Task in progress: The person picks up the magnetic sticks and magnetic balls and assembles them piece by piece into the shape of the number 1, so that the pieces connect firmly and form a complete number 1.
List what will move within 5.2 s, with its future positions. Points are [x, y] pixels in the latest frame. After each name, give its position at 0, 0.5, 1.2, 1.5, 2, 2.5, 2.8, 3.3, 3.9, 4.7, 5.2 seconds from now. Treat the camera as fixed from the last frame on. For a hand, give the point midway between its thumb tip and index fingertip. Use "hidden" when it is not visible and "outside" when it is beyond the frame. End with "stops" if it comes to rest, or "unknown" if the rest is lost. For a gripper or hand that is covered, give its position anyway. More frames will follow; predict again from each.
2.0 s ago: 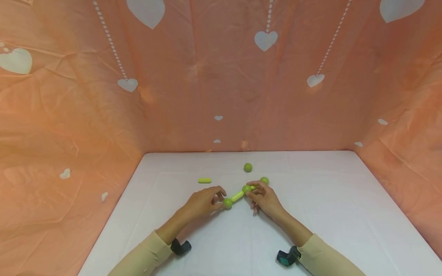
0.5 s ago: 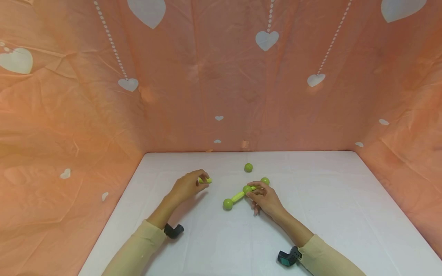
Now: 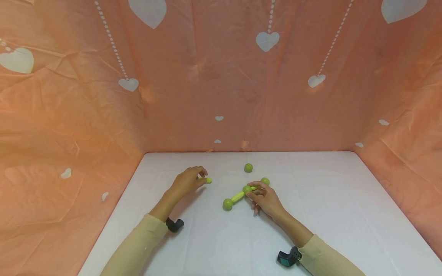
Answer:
light green magnetic stick: [206, 181] [206, 181] [207, 181] [206, 181] [206, 181] [206, 181] [205, 183] [204, 186] [205, 192] [209, 201] [214, 206]
left hand: [205, 179] [206, 180] [207, 182] [207, 182] [205, 182] [205, 183] [205, 184] [204, 188] [206, 194] [209, 203] [212, 209]

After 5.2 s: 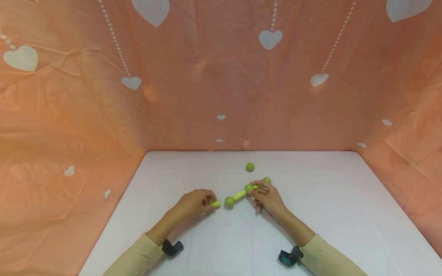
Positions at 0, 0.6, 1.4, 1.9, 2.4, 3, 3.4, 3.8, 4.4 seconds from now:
left hand: [213, 207] [216, 209] [219, 210] [221, 205] [223, 193] [229, 181] [232, 177] [235, 170] [244, 166]

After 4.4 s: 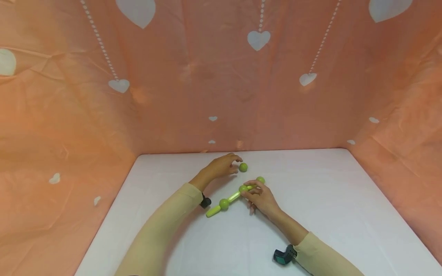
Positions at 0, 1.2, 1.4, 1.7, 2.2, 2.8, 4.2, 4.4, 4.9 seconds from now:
green magnetic ball: [243, 167] [241, 169] [240, 170] [235, 171] [227, 174] [219, 179] [196, 201] [196, 205] [197, 213]
left hand: [237, 167] [240, 170] [238, 170] [233, 171] [226, 175] [217, 181] [193, 203] [193, 207] [195, 214]
right hand: [240, 190] [241, 190] [240, 190] [240, 190] [241, 190] [241, 191] [227, 199] [222, 203] [218, 207]

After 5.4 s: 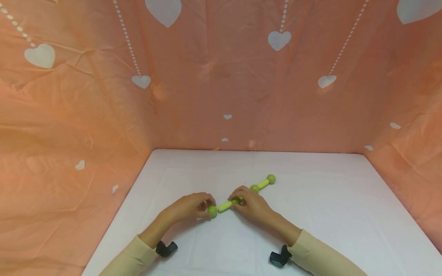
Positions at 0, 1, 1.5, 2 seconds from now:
green magnetic ball: [212, 211] [213, 212] [215, 214] [220, 220]
left hand: [210, 213] [210, 212] [212, 215] [216, 221]
right hand: [228, 204] [233, 200] [237, 203] [238, 204]

